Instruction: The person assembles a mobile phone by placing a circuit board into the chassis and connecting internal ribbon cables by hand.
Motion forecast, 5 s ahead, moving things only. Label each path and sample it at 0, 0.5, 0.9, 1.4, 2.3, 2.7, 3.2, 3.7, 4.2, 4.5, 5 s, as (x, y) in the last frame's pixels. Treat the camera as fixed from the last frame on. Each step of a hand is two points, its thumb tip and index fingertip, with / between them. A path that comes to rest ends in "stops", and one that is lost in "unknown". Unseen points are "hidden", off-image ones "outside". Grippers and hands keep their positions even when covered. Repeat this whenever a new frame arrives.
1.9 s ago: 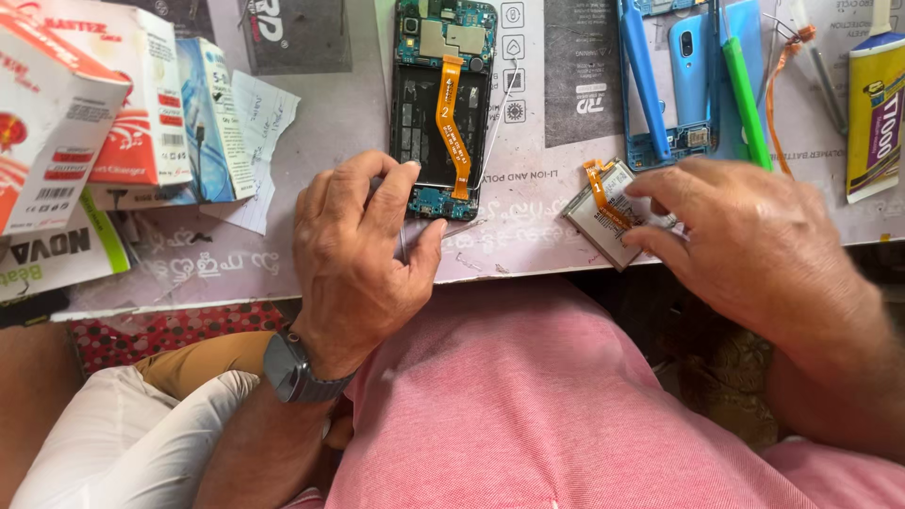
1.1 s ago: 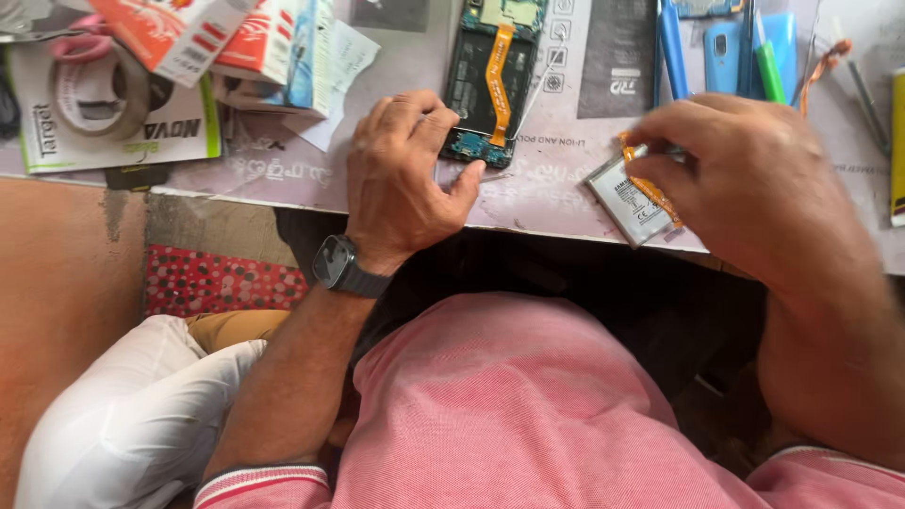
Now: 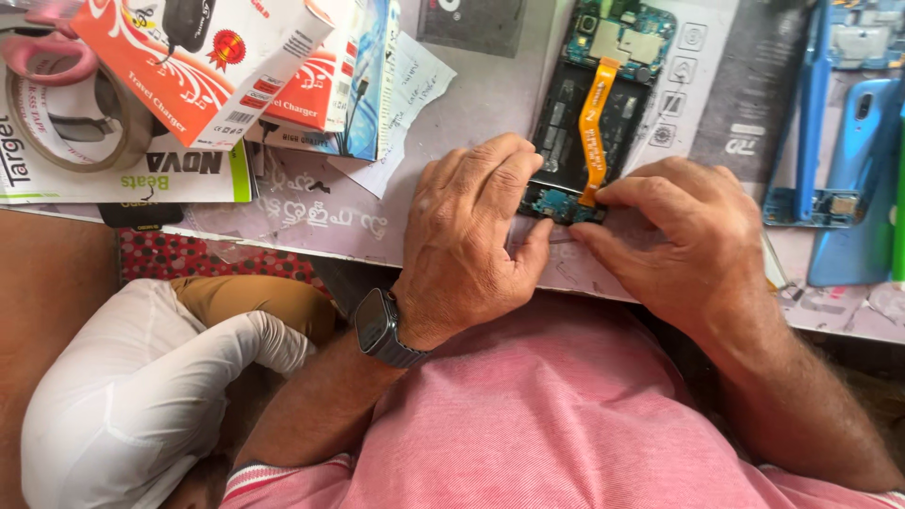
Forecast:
open phone chassis with circuit boards: (598, 113) (604, 112) (603, 119) (606, 119) (598, 108) (617, 114) (629, 123) (654, 116) (655, 70) (662, 68) (609, 139)
left hand: (543, 222)/(535, 152) (554, 219)/(548, 170) (561, 211)/(556, 165) (561, 216)/(558, 177) (560, 227)/(556, 171) (567, 228)/(563, 179) (577, 233)/(580, 154) (619, 138)/(587, 45) (619, 107)/(608, 56) (615, 162)/(630, 76) (564, 218)/(579, 154)
right hand: (581, 228)/(605, 196) (598, 225)/(621, 193) (609, 228)/(634, 198) (611, 241)/(628, 221) (637, 214)/(662, 153) (680, 166)/(664, 109) (670, 161)/(655, 157) (700, 159)/(678, 149) (684, 125)/(685, 103) (678, 153)/(707, 105) (693, 151)/(664, 136)

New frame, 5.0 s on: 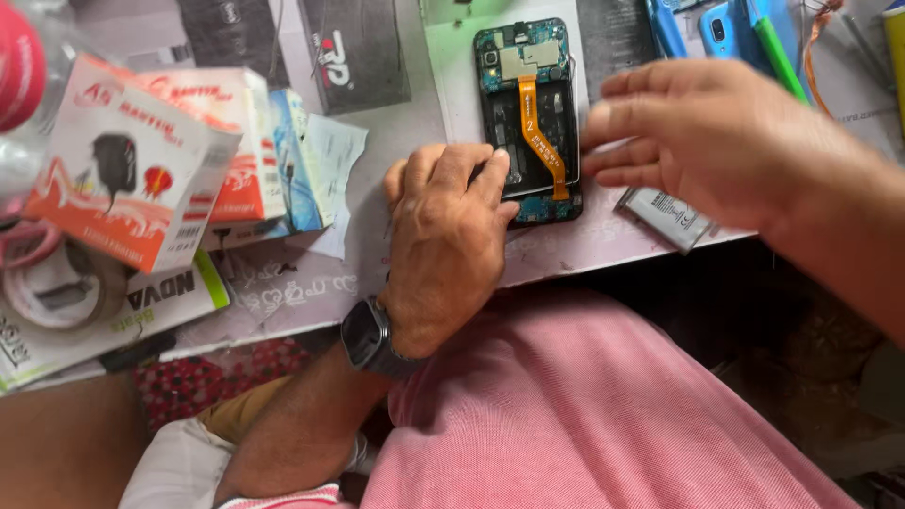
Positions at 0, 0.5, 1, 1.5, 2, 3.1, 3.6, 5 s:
open phone chassis with circuit boards: (529, 122) (545, 120) (563, 109) (575, 79) (596, 64) (593, 66) (590, 62) (593, 58)
left hand: (518, 205)/(507, 145) (515, 213)/(511, 159) (548, 147)/(523, 77) (571, 131)/(580, 56) (583, 143)/(605, 81) (585, 162)/(599, 98) (585, 156)/(591, 97) (570, 137)/(596, 92)
right hand: (609, 104)/(589, 97) (574, 136)/(578, 148) (610, 121)/(595, 131) (609, 218)/(624, 134) (626, 197)/(657, 133) (630, 192)/(655, 134) (634, 181)/(655, 132) (628, 190)/(668, 128)

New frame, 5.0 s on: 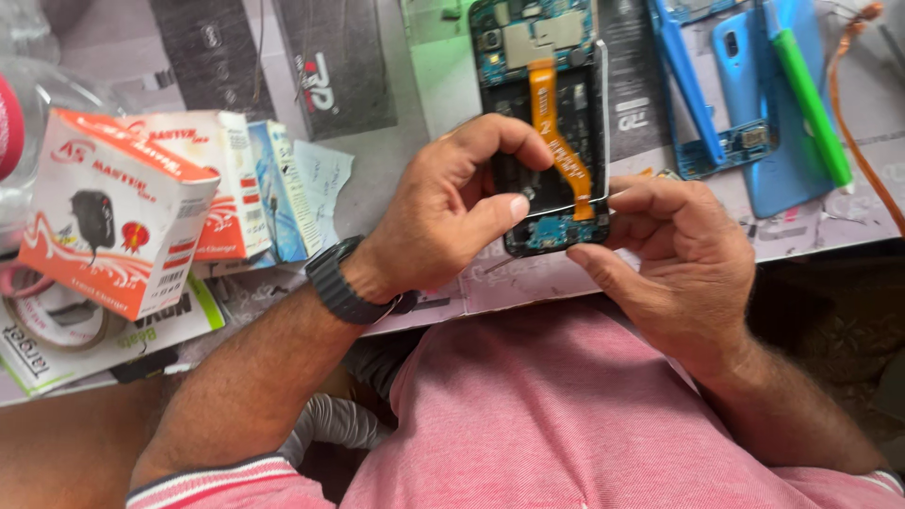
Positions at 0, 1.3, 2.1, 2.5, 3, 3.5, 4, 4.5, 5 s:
open phone chassis with circuit boards: (542, 124) (542, 126) (535, 125) (540, 126) (519, 128) (505, 136) (500, 138) (510, 142) (532, 141)
left hand: (519, 206)/(543, 163) (514, 219)/(541, 168) (538, 237)/(534, 180) (553, 234)/(529, 118) (492, 168)/(523, 90) (497, 165)/(535, 96) (464, 115)/(531, 104) (432, 97)/(545, 102) (475, 102)/(539, 105)
right hand: (583, 255)/(621, 196) (589, 255)/(616, 198) (585, 256)/(606, 202) (602, 239)/(622, 182) (592, 235)/(610, 183) (561, 238)/(579, 190) (547, 264)/(563, 209) (572, 229)/(585, 169) (559, 180)/(593, 143)

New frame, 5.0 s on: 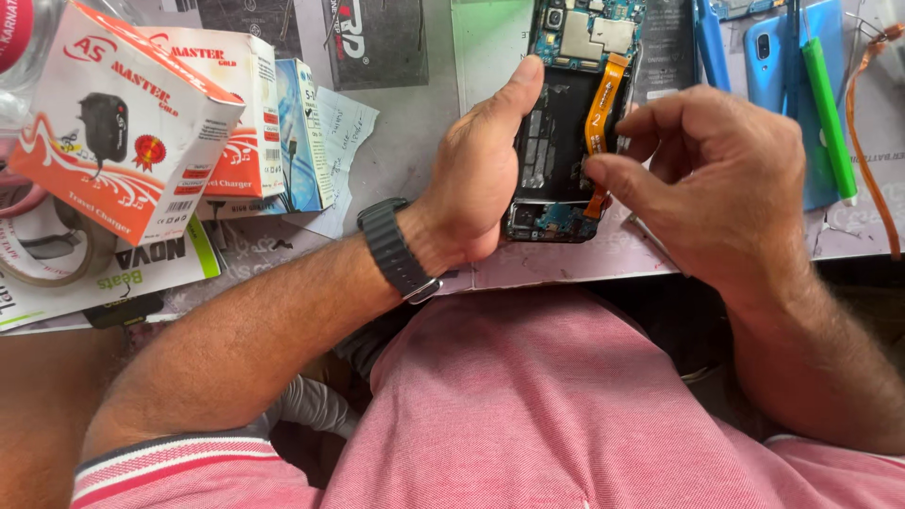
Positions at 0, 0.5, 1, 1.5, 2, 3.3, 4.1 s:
left hand: (522, 70)/(578, 83) (524, 53)/(590, 73) (531, 62)/(593, 82) (526, 59)/(592, 75) (524, 57)/(598, 79) (517, 52)/(601, 64) (540, 66)/(602, 86)
right hand: (592, 157)/(630, 123) (581, 242)/(591, 197) (576, 233)/(578, 189) (578, 228)/(577, 185) (576, 235)/(566, 221) (575, 235)/(571, 223) (631, 128)/(653, 102)

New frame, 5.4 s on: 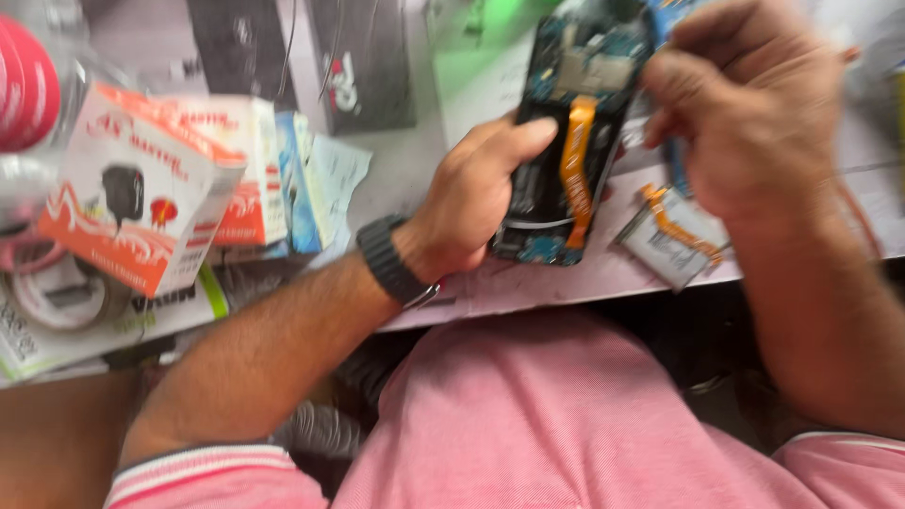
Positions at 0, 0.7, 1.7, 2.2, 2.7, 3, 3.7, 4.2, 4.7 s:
open phone chassis with circuit boards: (568, 141) (551, 140) (552, 138) (554, 133) (539, 115) (544, 112) (545, 114) stops
small square speaker module: (745, 164) (745, 164) (745, 164) (745, 164) (745, 164) (745, 164) (741, 164) (726, 153) (735, 162)
left hand: (536, 124)/(575, 141) (528, 121)/(585, 113) (518, 118)/(583, 110) (519, 121)/(587, 115) (513, 100)/(583, 83) (522, 94)/(594, 81) (523, 99)/(590, 86) stops
right hand: (651, 60)/(670, 54) (584, 257)/(611, 236) (591, 243)/(621, 207) (569, 227)/(603, 185) (762, 219)/(771, 201) (812, 173)/(827, 158) (747, 182)/(751, 164) (717, 166)/(747, 146) (725, 171)/(742, 167)

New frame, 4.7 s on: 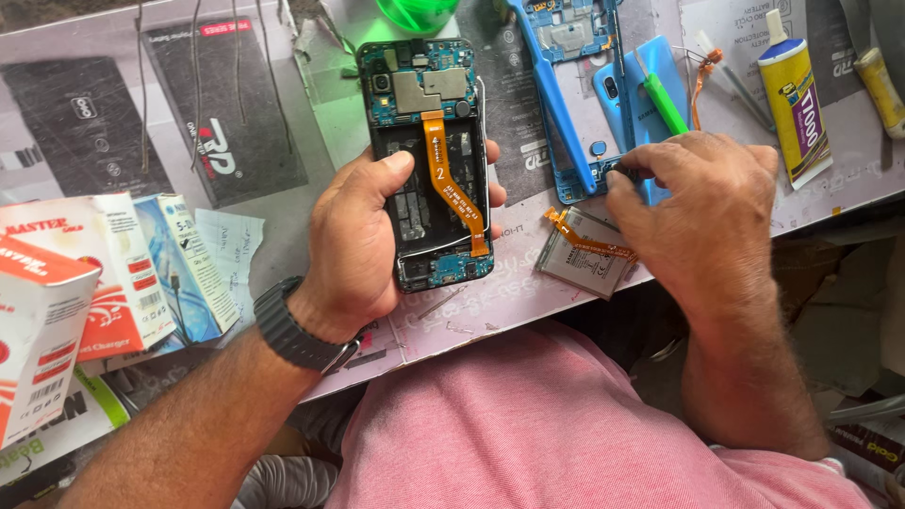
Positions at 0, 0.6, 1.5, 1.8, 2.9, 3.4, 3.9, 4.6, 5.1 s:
open phone chassis with circuit boards: (427, 164) (424, 167) (424, 169) (426, 161) (408, 161) stops
blue toothbrush: (556, 105) (556, 105) (556, 105) (556, 105) (556, 105) (556, 105) (557, 105) (669, 126) (661, 56)
small square speaker module: (622, 168) (609, 189) (426, 278) (485, 250) (464, 300) stops
left hand: (398, 151)/(465, 127) (394, 156)/(460, 134) (392, 160)/(444, 127) (392, 153)/(445, 124) (375, 149)/(437, 116) (379, 151)/(438, 119) (382, 150)/(441, 122) stops
right hand: (614, 179)/(628, 174) (634, 184)/(614, 186) (434, 282)/(432, 287) (501, 249)/(497, 246) (556, 243)/(546, 239) (598, 164)/(653, 113) (580, 171)/(639, 113) (667, 179)/(691, 152) (559, 176)/(641, 92)

